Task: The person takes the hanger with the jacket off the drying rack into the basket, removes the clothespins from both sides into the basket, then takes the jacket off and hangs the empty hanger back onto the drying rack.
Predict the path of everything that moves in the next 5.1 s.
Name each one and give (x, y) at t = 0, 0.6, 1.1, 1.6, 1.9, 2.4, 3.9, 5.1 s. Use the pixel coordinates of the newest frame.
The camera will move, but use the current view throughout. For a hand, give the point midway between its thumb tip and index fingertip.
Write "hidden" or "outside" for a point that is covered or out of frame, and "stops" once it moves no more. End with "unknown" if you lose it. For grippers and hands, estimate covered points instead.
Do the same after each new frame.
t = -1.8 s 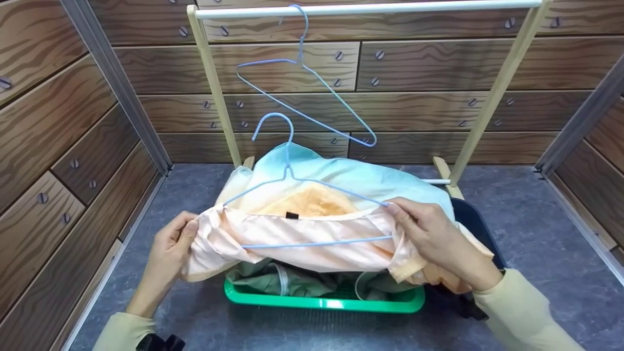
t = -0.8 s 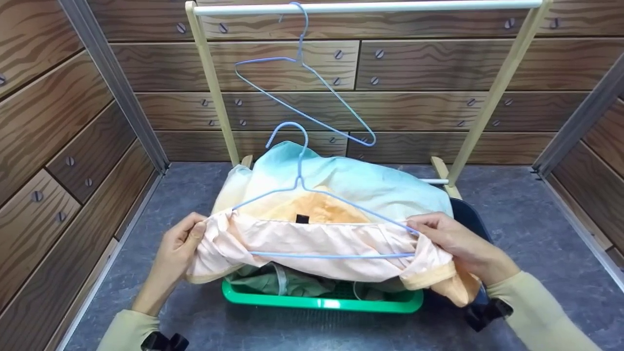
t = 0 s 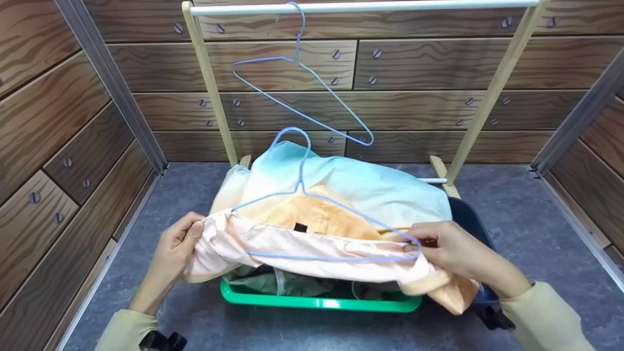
blue wire hanger: (308, 220) (302, 200) (304, 201) (315, 211) (314, 209) (311, 203) (325, 214) (358, 203)
left hand: (220, 228) (219, 226) (222, 227) (232, 229) (231, 228) (227, 225) (249, 220) (255, 219)
right hand: (407, 249) (385, 237) (344, 255) (343, 284) (349, 283) (368, 233) (400, 225) (444, 231)

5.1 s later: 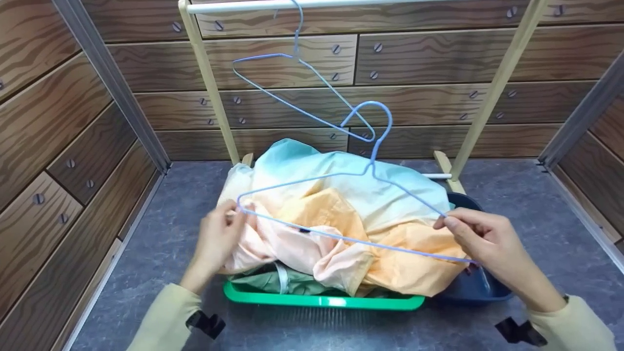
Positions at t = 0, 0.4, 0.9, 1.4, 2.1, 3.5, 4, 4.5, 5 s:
blue wire hanger: (359, 200) (362, 200) (364, 203) (369, 203) (383, 194) (423, 177) (481, 147) (498, 105) (476, 87)
left hand: (257, 218) (289, 261) (307, 272) (299, 264) (230, 153) (237, 127) stops
right hand: (447, 227) (446, 229) (444, 228) (450, 230) (467, 225) (514, 217) (567, 195) (576, 154) (544, 117)

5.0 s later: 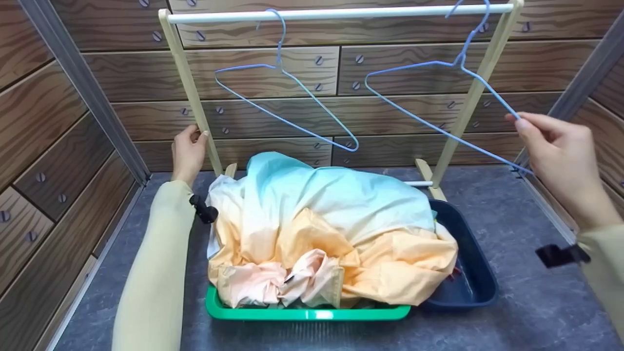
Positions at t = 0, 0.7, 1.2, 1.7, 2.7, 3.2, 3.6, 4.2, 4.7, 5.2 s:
blue wire hanger: (452, 98) (430, 81) (418, 93) (413, 95) (406, 94) stops
left hand: (219, 136) (220, 137) (219, 137) (220, 137) (220, 137) (217, 141) (226, 162) (245, 205) (255, 211) (258, 217)
right hand: (516, 126) (486, 100) (471, 108) (467, 117) (465, 119) (475, 130) (468, 159) (438, 221) (423, 226) (409, 222)

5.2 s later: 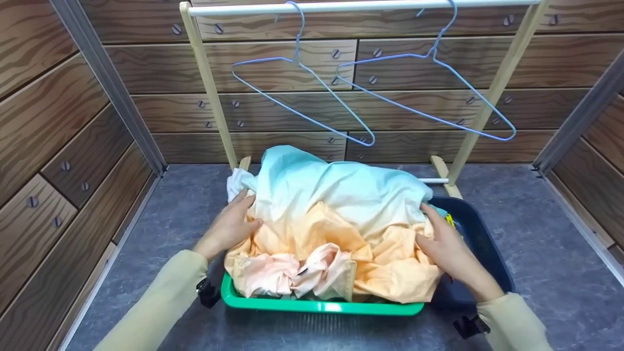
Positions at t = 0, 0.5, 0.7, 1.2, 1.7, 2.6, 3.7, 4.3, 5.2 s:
left hand: (272, 210) (266, 218) (269, 215) (273, 212) (287, 230) (291, 262) (242, 192) (273, 188) (277, 182)
right hand: (424, 219) (421, 216) (421, 215) (412, 207) (390, 214) (360, 250) (402, 180) (390, 179) (377, 172)

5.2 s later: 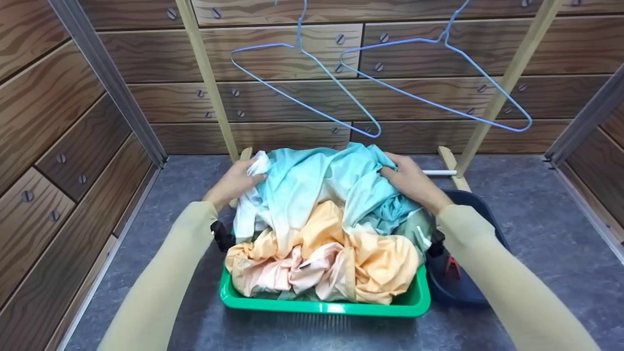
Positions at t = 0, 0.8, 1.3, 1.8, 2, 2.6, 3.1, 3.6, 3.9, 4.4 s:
teal and peach jacket: (325, 218) (322, 215) (322, 222) (319, 232) (319, 232) (322, 229) (322, 228) (320, 228) (319, 227) (319, 232)
left hand: (279, 175) (269, 171) (286, 214) (299, 254) (295, 257) (273, 196) (267, 173) (277, 185) (272, 182) (283, 188)
right hand: (382, 165) (370, 167) (369, 203) (356, 247) (353, 254) (359, 202) (354, 170) (336, 173) (332, 172) (334, 180)

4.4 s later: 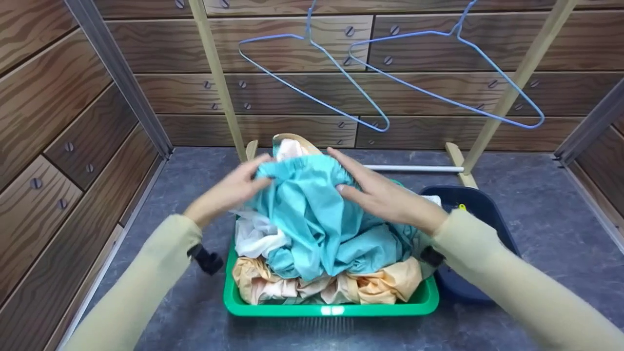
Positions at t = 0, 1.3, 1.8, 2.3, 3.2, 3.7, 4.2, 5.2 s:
teal and peach jacket: (325, 226) (326, 242) stops
left hand: (290, 181) (326, 235) (314, 188) (322, 176) (312, 196) (319, 241) (321, 236) (324, 231)
right hand: (341, 174) (345, 240) (390, 195) (433, 209) (419, 210) (390, 211) (362, 232) (364, 237)

